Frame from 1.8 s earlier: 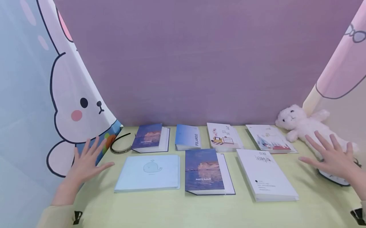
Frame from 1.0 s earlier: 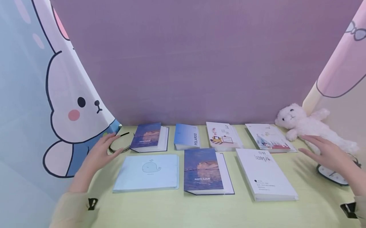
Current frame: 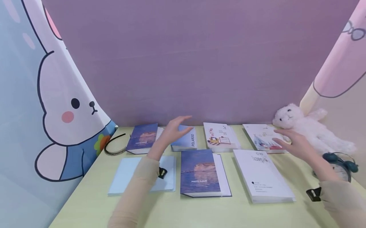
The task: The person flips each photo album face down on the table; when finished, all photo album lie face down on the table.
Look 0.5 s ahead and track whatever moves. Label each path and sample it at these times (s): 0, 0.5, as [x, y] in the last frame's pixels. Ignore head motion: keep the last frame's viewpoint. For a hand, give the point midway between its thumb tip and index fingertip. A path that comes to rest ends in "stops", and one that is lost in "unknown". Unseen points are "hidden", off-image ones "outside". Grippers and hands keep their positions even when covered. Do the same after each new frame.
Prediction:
left hand: [192, 122] [219, 121]

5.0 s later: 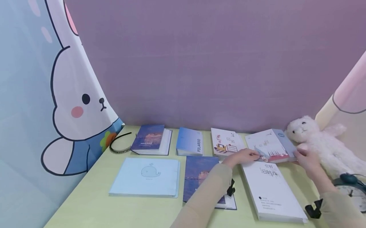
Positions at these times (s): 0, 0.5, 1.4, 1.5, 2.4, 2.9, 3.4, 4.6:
left hand: [260, 157] [258, 156] [258, 155] [258, 154] [257, 133] [232, 132] [218, 136] [207, 143]

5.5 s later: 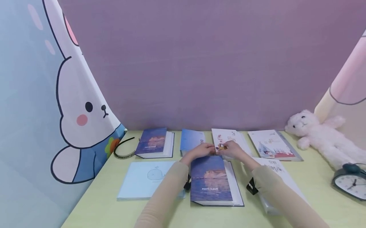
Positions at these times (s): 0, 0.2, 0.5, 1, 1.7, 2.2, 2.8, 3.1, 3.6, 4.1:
white photo album with yellow cartoon and peach spine: [230, 140] [230, 140] [230, 140] [229, 136] [227, 135] [226, 133] [232, 135] [234, 136] [236, 140] [236, 142]
left hand: [215, 147] [216, 148] [216, 148] [215, 141] [216, 135] [223, 134] [226, 135] [231, 140] [225, 153] [224, 153]
right hand: [218, 152] [219, 149] [217, 148] [217, 143] [222, 134] [229, 128] [238, 129] [246, 131] [255, 137] [254, 143]

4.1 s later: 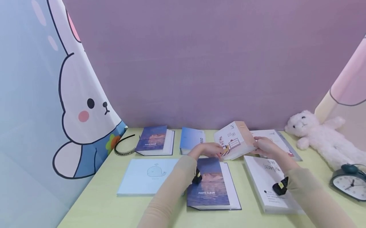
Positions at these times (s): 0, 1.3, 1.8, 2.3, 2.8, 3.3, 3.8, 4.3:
left hand: [224, 152] [216, 151] [214, 155] [215, 144] [209, 134] [192, 133] [182, 137] [178, 140]
right hand: [254, 142] [243, 149] [242, 149] [244, 141] [236, 130] [218, 126] [202, 128] [192, 135]

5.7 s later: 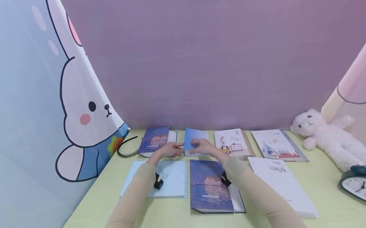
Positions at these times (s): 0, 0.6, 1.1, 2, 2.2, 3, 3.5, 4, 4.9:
left hand: [183, 148] [183, 152] [181, 146] [187, 134] [188, 134] [194, 140] [189, 145] [185, 145] [181, 149]
right hand: [188, 147] [192, 148] [191, 145] [194, 134] [196, 134] [201, 134] [205, 139] [204, 147] [204, 145]

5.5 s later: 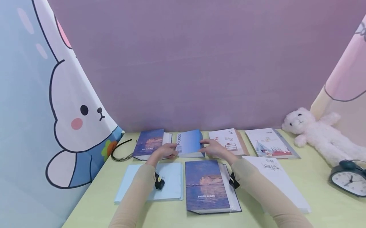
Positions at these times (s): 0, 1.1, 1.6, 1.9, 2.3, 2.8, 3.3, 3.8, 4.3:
left hand: [177, 149] [159, 133] [141, 138] [133, 141] [125, 145] [129, 154] [132, 156] [128, 144] [134, 136]
right hand: [198, 146] [183, 133] [167, 140] [156, 141] [144, 142] [142, 149] [146, 153] [143, 147] [145, 139]

